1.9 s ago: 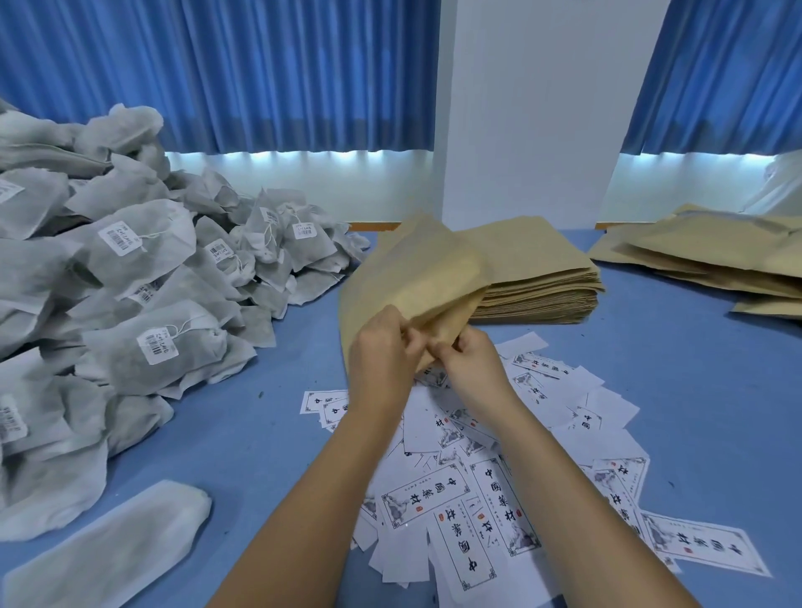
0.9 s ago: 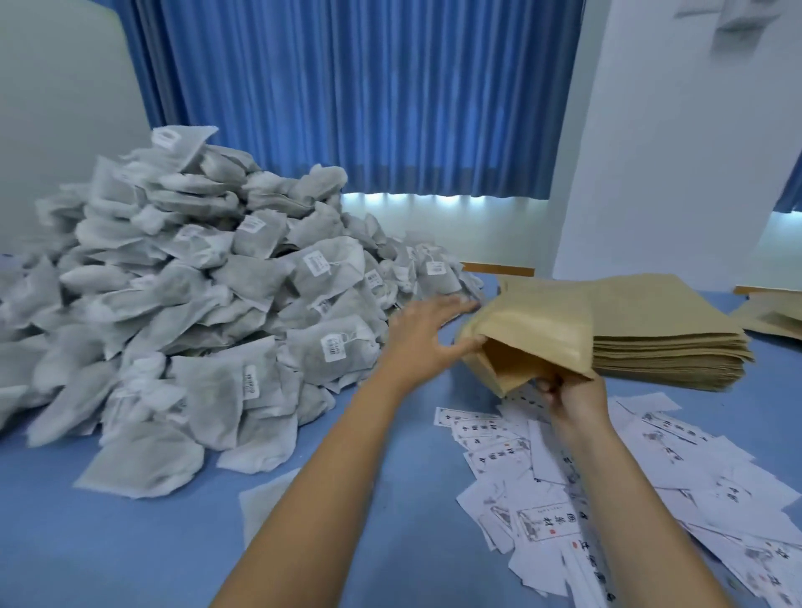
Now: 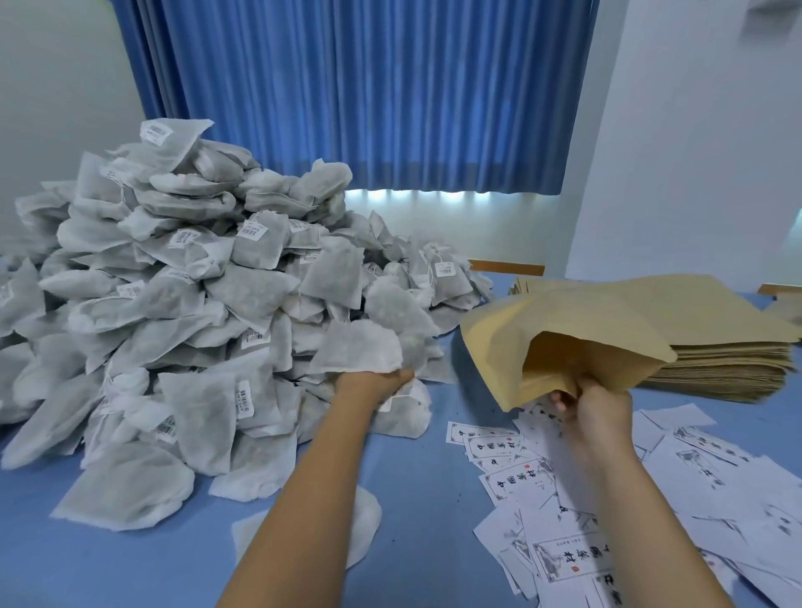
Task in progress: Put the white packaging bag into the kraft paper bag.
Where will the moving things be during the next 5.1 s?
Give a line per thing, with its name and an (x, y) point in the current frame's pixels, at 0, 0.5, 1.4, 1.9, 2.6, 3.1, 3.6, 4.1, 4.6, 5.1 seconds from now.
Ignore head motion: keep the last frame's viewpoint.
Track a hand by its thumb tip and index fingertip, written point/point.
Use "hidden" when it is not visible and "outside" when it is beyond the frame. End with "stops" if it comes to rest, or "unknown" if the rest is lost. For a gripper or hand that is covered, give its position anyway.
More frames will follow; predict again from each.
kraft paper bag: (564, 338) (598, 337) (603, 339) (596, 335) (607, 320) (626, 316) (622, 323) (608, 318) (593, 312) (618, 316)
white packaging bags: (357, 347) (444, 345) (461, 314) (553, 391) (584, 355) (602, 334) (600, 339) hidden hidden hidden
white packaging bags: hidden hidden hidden hidden hidden (451, 334) (473, 338) (649, 412) (593, 332) (602, 331)
left hand: (409, 370)/(392, 369) (420, 317)/(407, 315) (479, 298)/(460, 298) (580, 361)/(593, 378) (617, 362)/(621, 344) (459, 373)/(452, 337) (463, 372)/(466, 339) (620, 423)/(657, 397) (568, 331)/(574, 308) (592, 350)/(605, 363)
right hand: (573, 381)/(570, 374) (591, 369)/(598, 358) (589, 367)/(584, 360) (569, 382)/(572, 387) (590, 391)/(581, 369) (593, 372)/(585, 366) (593, 374)/(592, 370) unknown

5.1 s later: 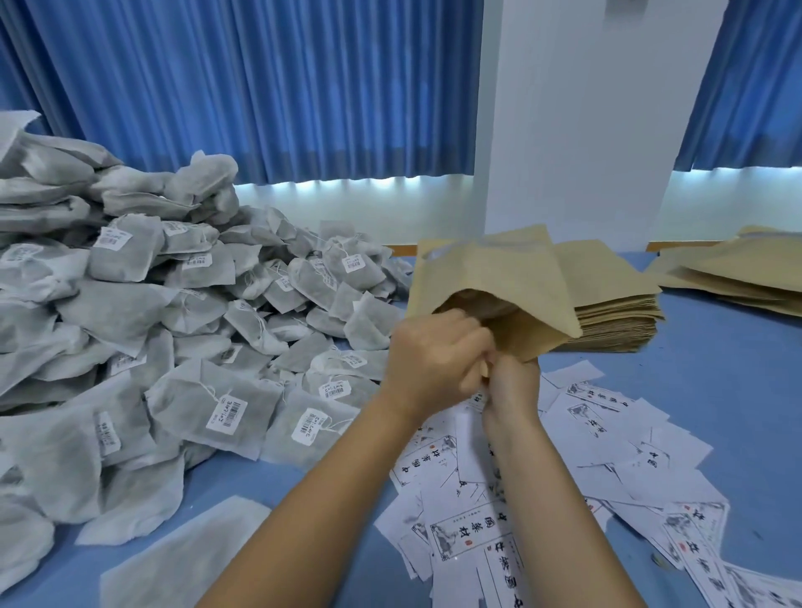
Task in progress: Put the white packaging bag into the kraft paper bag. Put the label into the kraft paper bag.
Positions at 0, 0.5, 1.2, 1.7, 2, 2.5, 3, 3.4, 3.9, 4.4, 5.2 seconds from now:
kraft paper bag: (495, 288) (505, 303) (473, 289) (515, 297) (553, 307) (553, 316) (554, 300) (544, 296) (539, 315) (536, 326) (512, 323)
white packaging bag: (353, 364) (348, 360) (438, 330) (530, 300) (556, 305) (558, 314) (567, 312) hidden hidden hidden hidden
printed paper label: hidden hidden hidden hidden hidden (494, 418) (582, 349) hidden hidden hidden hidden
left hand: (465, 326)/(480, 337) (388, 339)/(360, 321) (493, 297)/(483, 262) (500, 354)/(516, 369) (506, 460)/(466, 393) (482, 383)/(471, 411) (554, 353)/(575, 334) (529, 340)/(531, 315) (528, 355)/(540, 343) (512, 344)/(517, 361) (473, 353)/(469, 355)
right hand: (485, 357)/(490, 337) (491, 357)/(488, 350) (458, 357)/(469, 333) (499, 349)/(507, 342) (541, 356)/(542, 357) (541, 366)/(542, 363) (539, 370)/(540, 358) (530, 375)/(535, 363) (528, 357)/(522, 358) (562, 344)/(543, 335) (562, 359)/(565, 374)

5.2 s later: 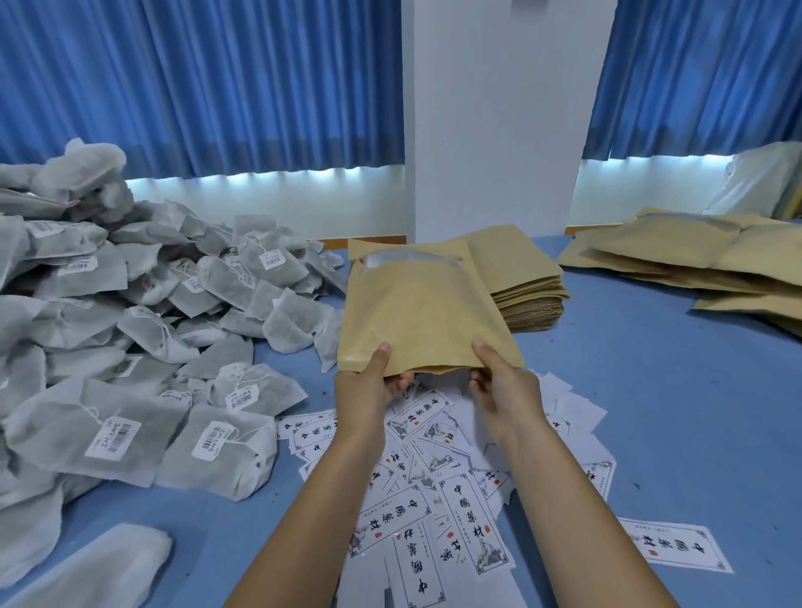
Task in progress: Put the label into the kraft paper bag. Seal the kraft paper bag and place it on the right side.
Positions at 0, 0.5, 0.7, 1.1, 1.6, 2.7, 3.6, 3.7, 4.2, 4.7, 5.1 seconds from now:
kraft paper bag: (424, 311) (426, 314) (426, 313) (432, 314) (436, 315) (453, 314) (446, 312) (441, 311) (455, 301) (685, 328) outside
left hand: (387, 344)/(383, 346) (395, 347)/(392, 345) (395, 348)/(392, 348) (400, 350)/(395, 349) (408, 355)/(404, 353) (415, 356)/(421, 375) (398, 347)/(401, 357) (393, 347)/(395, 351) (389, 354)/(389, 321) (611, 367)/(616, 338) (765, 353)/(771, 334)
right hand: (472, 343)/(476, 356) (463, 353)/(469, 359) (456, 351)/(462, 359) (446, 355)/(450, 357) (438, 360)/(442, 359) (424, 367)/(429, 374) (481, 342)/(490, 344) (493, 341)/(500, 349) (544, 363)/(523, 345) outside outside

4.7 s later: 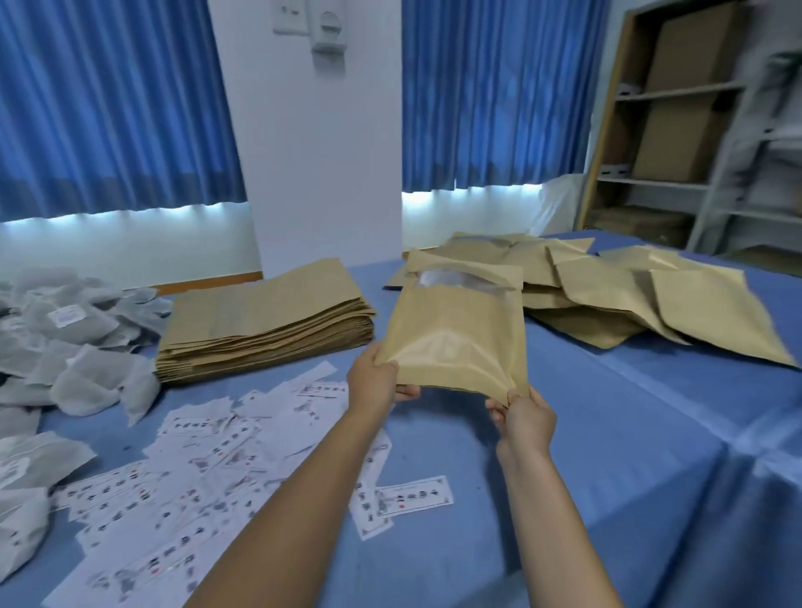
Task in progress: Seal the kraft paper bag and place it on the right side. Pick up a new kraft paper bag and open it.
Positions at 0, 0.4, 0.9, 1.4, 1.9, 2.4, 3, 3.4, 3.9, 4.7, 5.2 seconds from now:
kraft paper bag: (457, 326) (553, 304) (634, 256) (634, 256) (634, 256) hidden hidden hidden hidden hidden hidden
kraft paper bag: (261, 305) (261, 305) (261, 305) (267, 299) (235, 331) (116, 344) (113, 354) (89, 337) (123, 355) (151, 323) (189, 328)
white packaging bag with barcode tag: (19, 527) (19, 527) (19, 527) (19, 527) (19, 527) (19, 527) (19, 527) (19, 527) (19, 527) (39, 484) (53, 425)
left hand: (386, 367)/(391, 343) (487, 337)/(492, 323) (554, 312)/(547, 287) (308, 342)/(303, 316) (207, 384)/(223, 385) (223, 400)/(220, 379) (188, 400)/(190, 403) (177, 397)/(170, 405) (176, 400)/(190, 382) (89, 446)/(119, 414) (80, 415)/(63, 382)
right hand: (513, 400)/(508, 381) (611, 383)/(607, 358) (577, 305)/(572, 300) (447, 338)/(437, 334) (293, 342)/(285, 337) (214, 397)/(196, 402) (216, 394)/(196, 395) (225, 399)/(217, 419) (246, 393)/(228, 391) (269, 373)/(263, 359) (274, 369)/(277, 357)

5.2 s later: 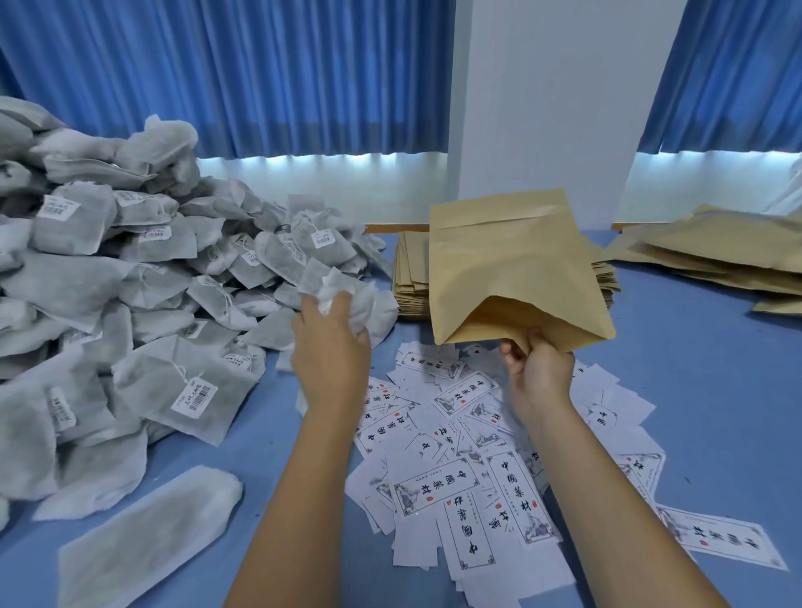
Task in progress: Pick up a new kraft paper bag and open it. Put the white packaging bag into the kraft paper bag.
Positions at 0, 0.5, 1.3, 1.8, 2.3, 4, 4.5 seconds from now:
kraft paper bag: (516, 270) (501, 285) (490, 254) (484, 251) (485, 258) (495, 263) (497, 271)
white packaging bag with barcode tag: (328, 332) (322, 352) (409, 355) hidden hidden hidden hidden
white packaging bag: (272, 330) (272, 330) (272, 330) (272, 330) (272, 330) (525, 332) hidden
left hand: (353, 330)/(343, 297) (350, 349)/(336, 325) (330, 376)/(343, 343) unknown
right hand: (524, 329)/(527, 318) (517, 327)/(505, 322) (492, 338)/(489, 308) (478, 339)/(495, 281) (501, 321)/(486, 315) (498, 335)/(499, 336) (502, 326)/(497, 315)

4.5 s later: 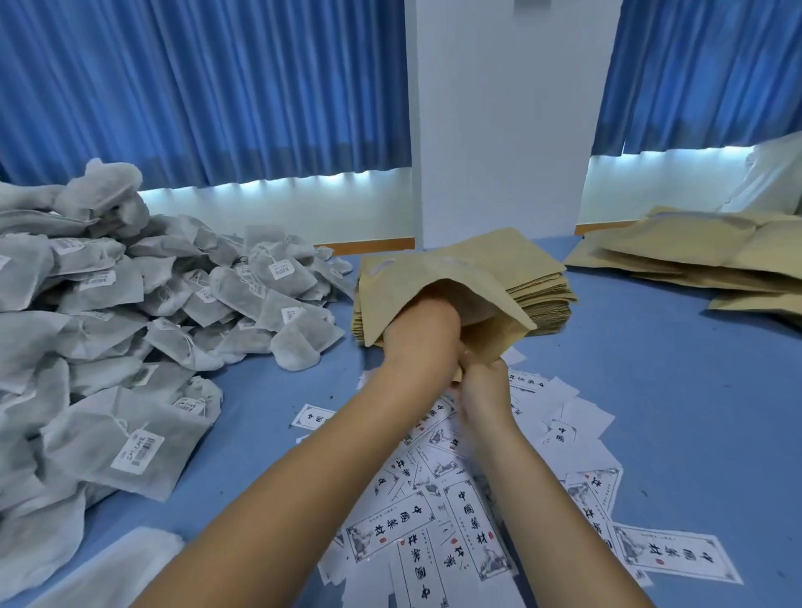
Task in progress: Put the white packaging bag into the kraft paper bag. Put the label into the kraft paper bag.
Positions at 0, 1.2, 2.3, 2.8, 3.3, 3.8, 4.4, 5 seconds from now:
kraft paper bag: (445, 295) (442, 294) (421, 295) (417, 288) (423, 287) (415, 292) (431, 299) (434, 316)
left hand: (455, 328)/(444, 317) (431, 346)/(443, 341) (436, 306)/(444, 311) (428, 321)/(438, 309) (439, 311)/(441, 294) (409, 311)/(414, 324) (424, 302)/(437, 295) (468, 364)/(475, 414)
right hand: (455, 349)/(449, 339) (453, 371)/(451, 364) (442, 376)/(434, 372) (436, 340)/(429, 338) (443, 352)/(445, 351) (433, 360)/(431, 360) (438, 364)/(437, 359) (476, 342)/(465, 345)

